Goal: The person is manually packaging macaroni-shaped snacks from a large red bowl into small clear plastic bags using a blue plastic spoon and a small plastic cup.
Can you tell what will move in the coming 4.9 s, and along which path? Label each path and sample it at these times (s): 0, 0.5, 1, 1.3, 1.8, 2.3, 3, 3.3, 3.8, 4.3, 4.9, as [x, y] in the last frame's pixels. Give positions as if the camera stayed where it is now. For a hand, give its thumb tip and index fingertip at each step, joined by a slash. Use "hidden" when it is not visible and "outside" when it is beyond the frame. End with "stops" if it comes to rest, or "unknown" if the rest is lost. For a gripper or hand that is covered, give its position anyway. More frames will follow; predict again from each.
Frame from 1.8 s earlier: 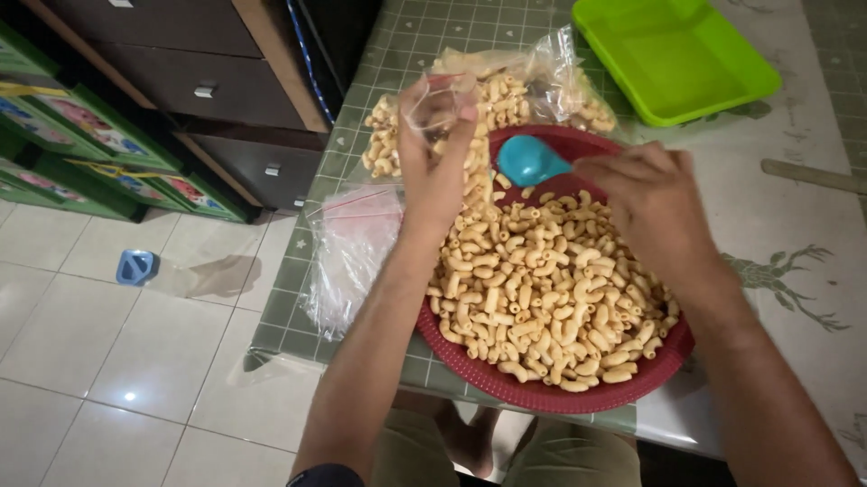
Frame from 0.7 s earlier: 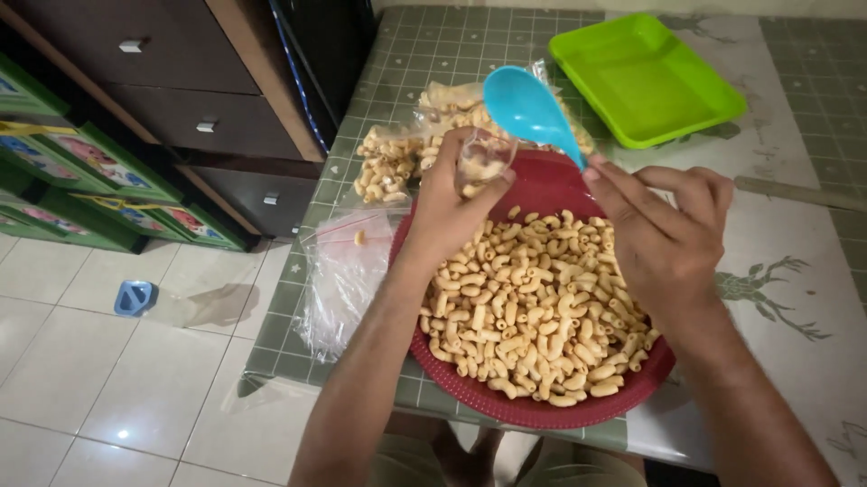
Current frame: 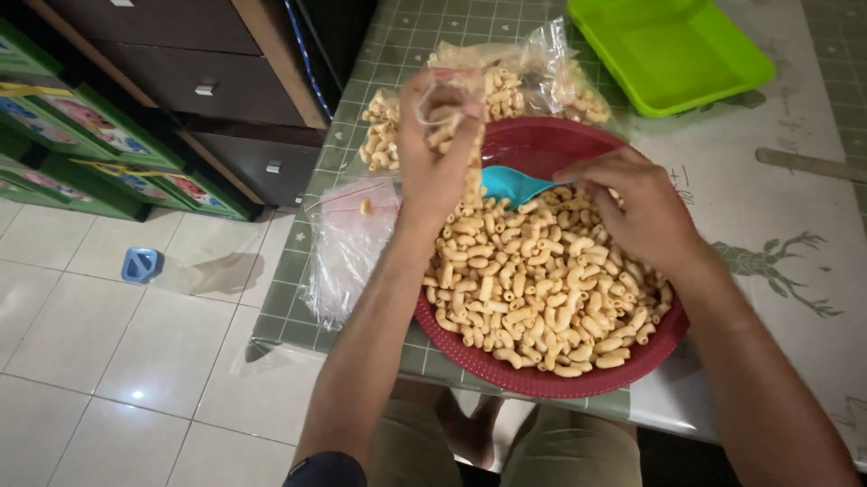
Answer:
blue plastic spoon: [526, 187] [575, 113] [557, 95] [552, 93] [520, 164] [522, 212] [560, 187] [602, 150] [598, 107] [604, 103] [620, 94]
small clear plastic bag of macaroni snacks: [455, 133] [476, 133] [490, 139] [489, 133] [398, 116] [402, 120] [479, 135] [492, 142] [505, 153] [504, 148] [490, 137]
left hand: [477, 113]/[452, 78] [510, 132]/[488, 89] [525, 148]/[498, 101] [524, 147]/[498, 99] [399, 80]/[373, 61] [416, 86]/[383, 64] [507, 135]/[486, 87] [520, 156]/[510, 108] [535, 175]/[525, 121] [534, 166]/[521, 121] [518, 150]/[507, 97]
right hand: [589, 188]/[557, 177] [643, 135]/[624, 117] [657, 153]/[613, 138] [620, 152]/[604, 145] [611, 170]/[582, 171] [584, 212]/[546, 206] [626, 177]/[586, 176] [685, 138]/[647, 140] [698, 132]/[648, 129] [712, 138]/[649, 132] [726, 128]/[666, 115]

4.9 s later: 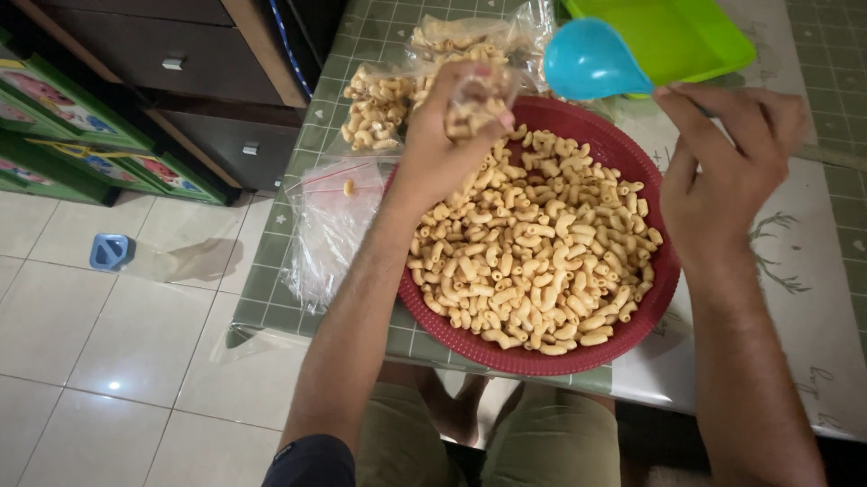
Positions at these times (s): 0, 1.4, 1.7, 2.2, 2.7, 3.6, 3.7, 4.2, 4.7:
blue plastic spoon: [610, 70] [590, 76] [610, 63] [575, 61] [558, 135] [580, 67] [593, 61] [545, 142] [578, 112]
small clear plastic bag of macaroni snacks: [477, 115] [491, 124] [478, 116] [486, 118] [460, 108] [492, 124] [490, 125] [444, 111] [468, 109]
left hand: [506, 128]/[495, 73] [524, 141]/[504, 93] [509, 127]/[497, 77] [513, 140]/[504, 88] [489, 97]/[460, 52] [522, 152]/[507, 101] [519, 146]/[507, 95] [461, 83]/[428, 44] [495, 113]/[469, 61]
right hand: [714, 106]/[655, 93] [691, 114]/[648, 102] [707, 103]/[665, 91] [627, 124]/[628, 118] [616, 151]/[586, 132] [666, 116]/[629, 116] [675, 113]/[640, 112] [607, 155]/[575, 141] [655, 120]/[633, 109]

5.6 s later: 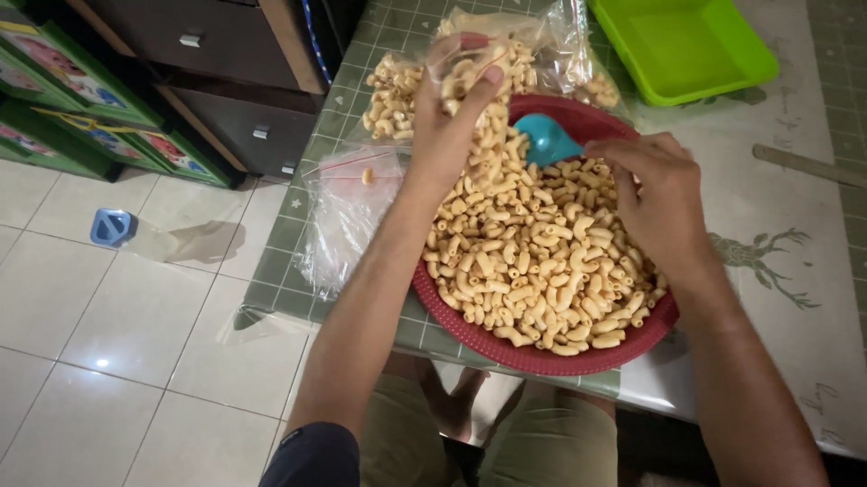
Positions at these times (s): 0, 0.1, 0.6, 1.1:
blue plastic spoon: [557, 143] [558, 149] [625, 75] [626, 80]
small clear plastic bag of macaroni snacks: [480, 106] [482, 105] [513, 117] [509, 113]
left hand: [499, 78]/[469, 38] [505, 81]/[483, 42] [544, 134]/[532, 95] [546, 121]/[536, 80]
right hand: [614, 163]/[589, 147] [616, 159]/[596, 144] [703, 117]/[679, 109] [699, 121]/[674, 106]

